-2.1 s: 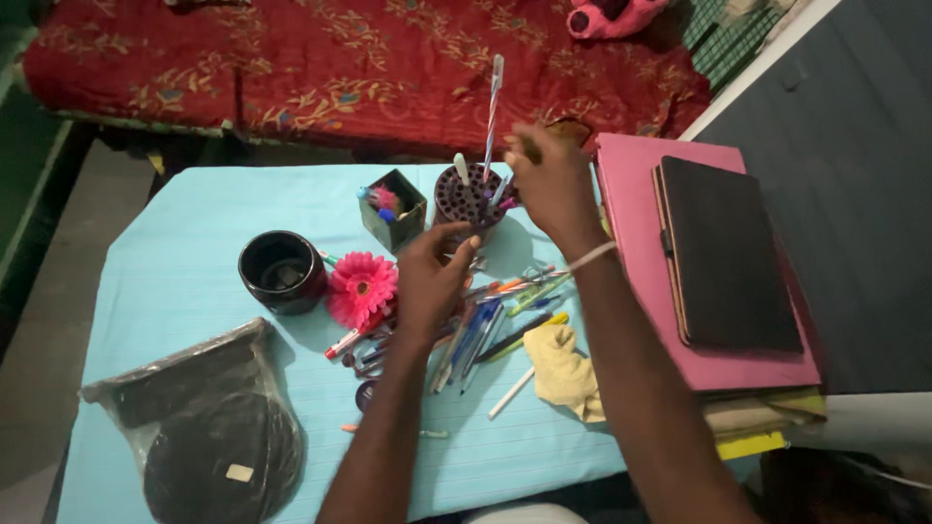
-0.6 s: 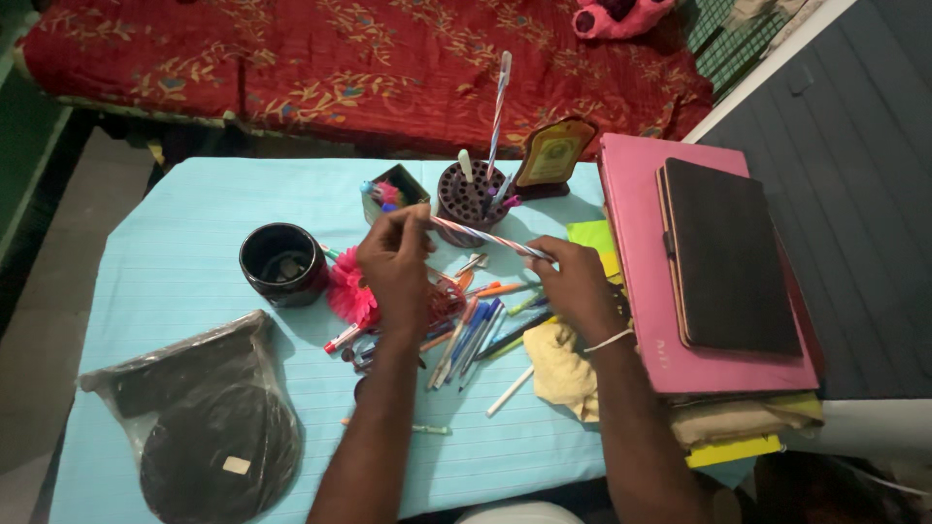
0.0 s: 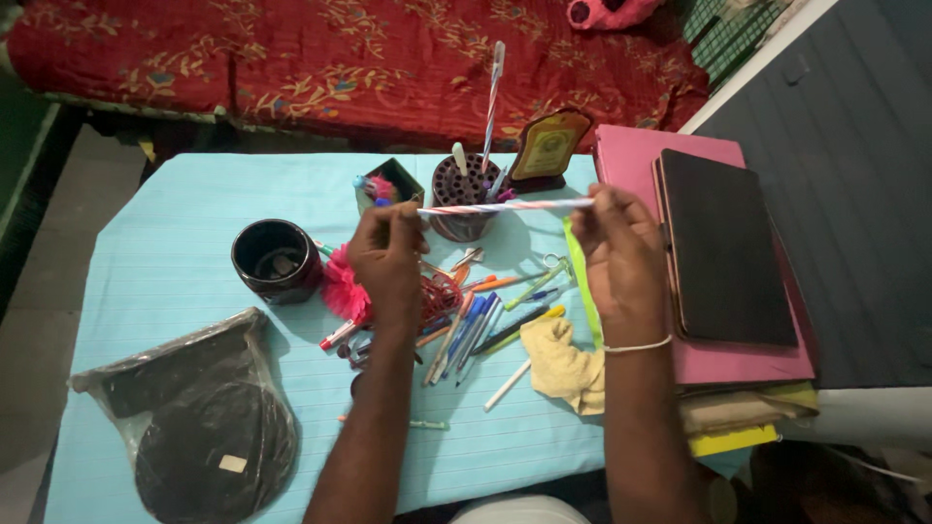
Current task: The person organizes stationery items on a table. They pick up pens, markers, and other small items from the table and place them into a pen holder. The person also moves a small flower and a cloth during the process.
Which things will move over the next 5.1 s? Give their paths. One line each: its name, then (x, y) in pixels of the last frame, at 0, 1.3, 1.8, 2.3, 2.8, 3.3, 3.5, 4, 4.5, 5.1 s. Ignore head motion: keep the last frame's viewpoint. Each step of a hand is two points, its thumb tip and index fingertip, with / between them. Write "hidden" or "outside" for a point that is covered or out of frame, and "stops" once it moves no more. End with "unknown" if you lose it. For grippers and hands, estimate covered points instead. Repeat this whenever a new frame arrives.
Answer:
red, white and blue striped pen: (507, 207) (494, 145) (477, 148) (467, 166) stops
orange pen with pale cap: (499, 284) (499, 284) (499, 284) (499, 284) (499, 284) (498, 268) (499, 298) (513, 268) (534, 174) (498, 155)
clear pen with orange ends: (459, 277) (459, 277) (459, 277) (459, 277) (459, 277) (469, 270) (473, 268) (483, 261) (431, 209) (422, 203)
left hand: (406, 206)/(413, 212) (442, 219)/(440, 221) (443, 220)/(443, 226) (445, 220)/(445, 227) (444, 218)/(442, 223) (489, 289)/(476, 271) (476, 297)/(477, 282) (485, 267)/(478, 258) (445, 218)/(430, 208) (426, 213)/(416, 201)
right hand: (605, 198)/(597, 192) (512, 106)/(527, 81) (501, 97)/(501, 71) (472, 122)/(496, 88) (508, 276)/(500, 267) (512, 276)/(510, 267) (530, 248)/(521, 237) (507, 270)/(510, 268) (540, 148)/(547, 133) (496, 134)/(510, 129)

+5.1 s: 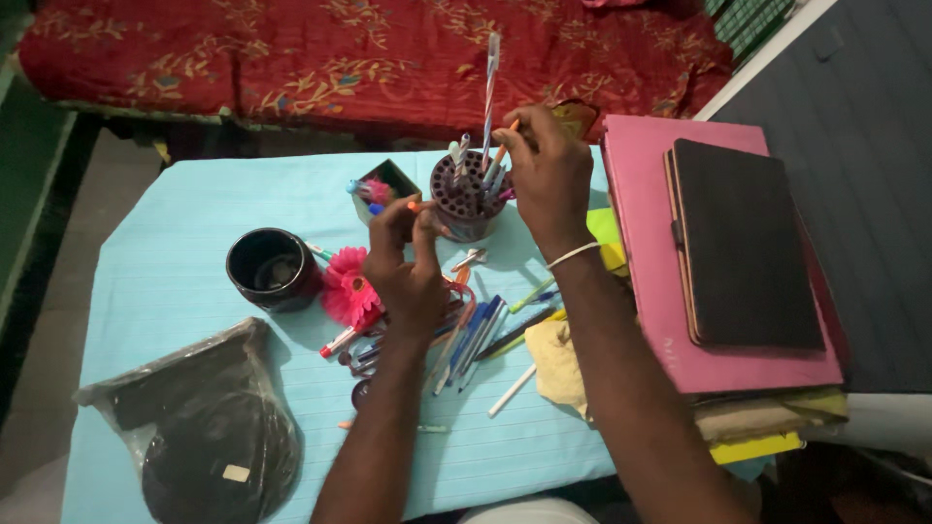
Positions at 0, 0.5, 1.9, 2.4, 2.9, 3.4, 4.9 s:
orange pen with pale cap: (499, 153) (492, 172) stops
clear pen with orange ends: (419, 207) (424, 210) (482, 179) (486, 180) (484, 177) (484, 171) (471, 177)
tangled red cord: (453, 310) (453, 310) (453, 310) (453, 310) (453, 310) (453, 310) (483, 233)
left hand: (426, 215)/(415, 202) (407, 218)/(396, 206) (405, 215)/(407, 212) (350, 216)/(360, 218) (360, 217)/(371, 219) (366, 217)/(376, 221) (475, 261)/(479, 265)
right hand: (499, 130)/(512, 124) (498, 147)/(519, 116) (490, 155)/(495, 151) (497, 147)/(504, 144) (497, 148)/(501, 145) (492, 137)/(501, 137) (514, 211)/(512, 204)

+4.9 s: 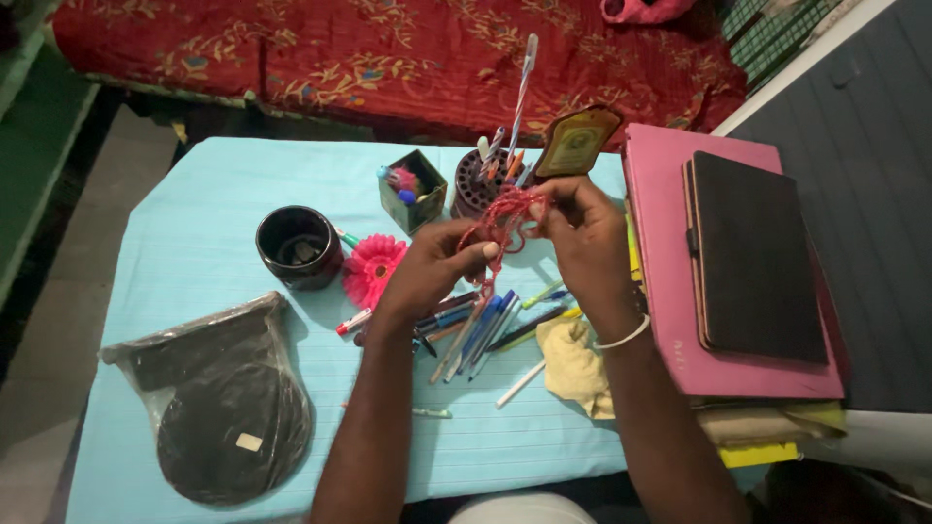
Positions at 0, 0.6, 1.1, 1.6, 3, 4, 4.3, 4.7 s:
tangled red cord: (505, 218) (512, 233) (489, 243) (249, 249) (295, 244) stops
small pale pink clip: hidden hidden hidden hidden hidden (462, 278) (385, 226) hidden
left hand: (493, 249)/(495, 253) (465, 221)/(500, 231) (469, 237)/(502, 241) (497, 286)/(523, 282) (461, 235)/(468, 234) (468, 285)/(464, 268) (388, 251)/(380, 241) (325, 238)/(319, 235)
right hand: (535, 201)/(533, 195) (531, 233)/(510, 212) (498, 225)/(479, 207) (257, 225)/(237, 217) (460, 211)/(462, 210) (470, 261)/(457, 253) (491, 272)/(502, 246) (478, 271)/(480, 270)

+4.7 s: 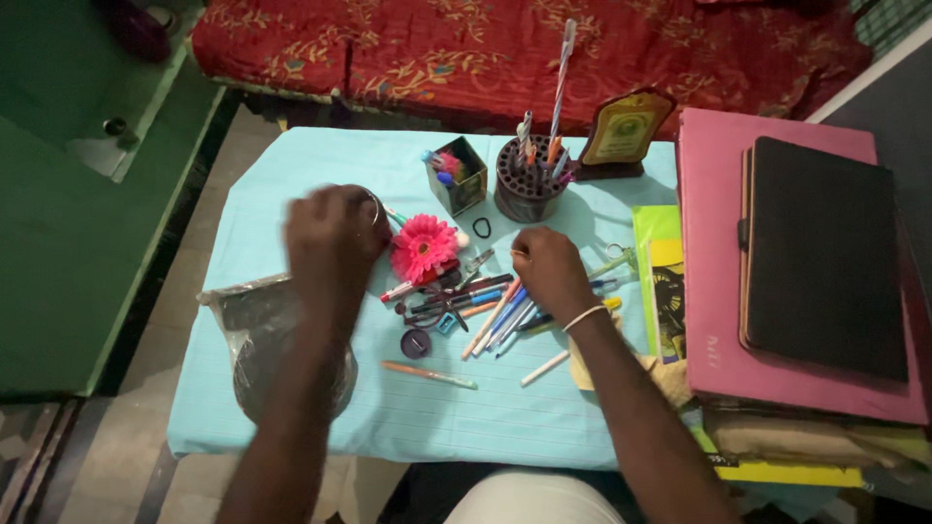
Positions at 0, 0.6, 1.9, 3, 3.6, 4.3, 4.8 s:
small orange clip: (517, 255) (521, 248) (406, 244) hidden hidden hidden hidden
thin white and pink stick: hidden hidden hidden (498, 245) (512, 253) (514, 248) (550, 191)
left hand: (367, 211)/(362, 208) (487, 262)/(493, 247) (409, 245)/(419, 249) (419, 236)/(432, 256) (429, 245)/(446, 293) (474, 259)/(478, 305) (462, 274)/(464, 267)
right hand: (515, 253)/(518, 253) (525, 237)/(512, 230) (453, 278)/(454, 239) (507, 250)/(512, 238) (521, 258)/(526, 250) (528, 245)/(526, 235) (567, 192)/(560, 178)

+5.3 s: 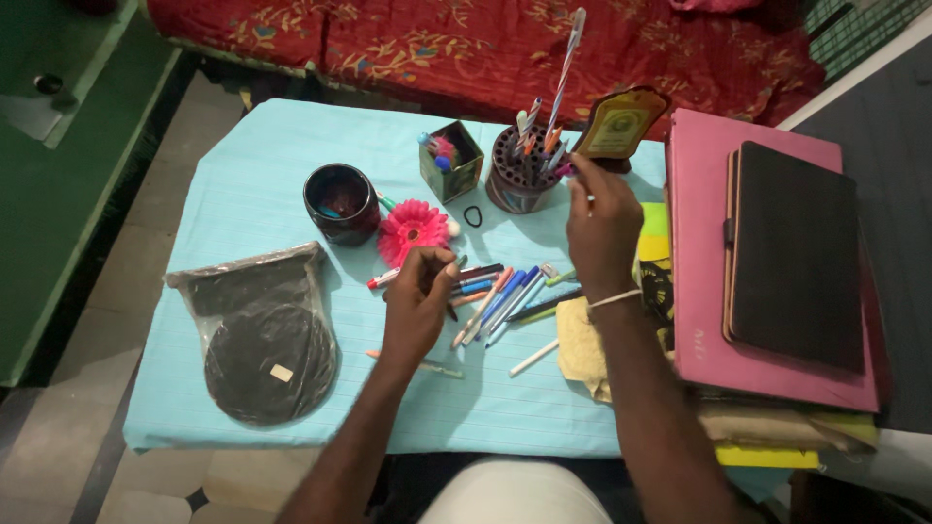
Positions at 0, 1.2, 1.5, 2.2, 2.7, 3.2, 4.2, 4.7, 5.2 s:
left hand: (454, 265)/(451, 261) (477, 184)/(484, 173) (456, 204)/(458, 193) (455, 266)/(454, 259) (474, 269)/(468, 267) (495, 232)/(495, 219) (489, 139)/(489, 123) (455, 309)/(463, 291) (449, 287)/(458, 276)
right hand: (575, 182)/(576, 159) (532, 266)/(536, 246) (532, 266)/(536, 248) (530, 267)/(535, 249) (530, 265)/(533, 250) (527, 264)/(532, 247) (531, 265)/(538, 256) stops

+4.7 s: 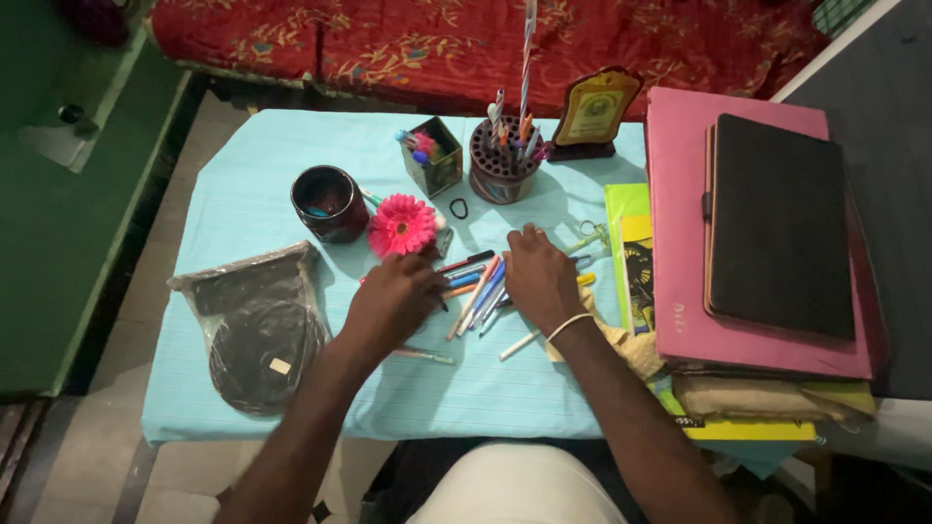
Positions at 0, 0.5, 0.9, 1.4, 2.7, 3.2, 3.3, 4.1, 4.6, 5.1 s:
dark maroon pen: (467, 261) (467, 261) (467, 261) (439, 269) (483, 233) (490, 214) (486, 213) (507, 155) stops
left hand: (434, 304)/(441, 286) (428, 283)/(436, 271) (433, 264)/(427, 257) (397, 245)/(393, 234) (441, 139)/(442, 136) (466, 195)/(461, 177) (448, 196)/(446, 186) (448, 235)/(452, 231) (442, 252)/(444, 238) (447, 248)/(447, 228)
right hand: (505, 256)/(514, 248) (504, 258)/(515, 250) (502, 257)/(513, 247) (464, 282)/(461, 267) (495, 252)/(493, 238) (499, 231)/(487, 207) (500, 228)/(491, 209) (518, 153)/(517, 141) (515, 150)/(516, 136) (521, 146)/(519, 135)

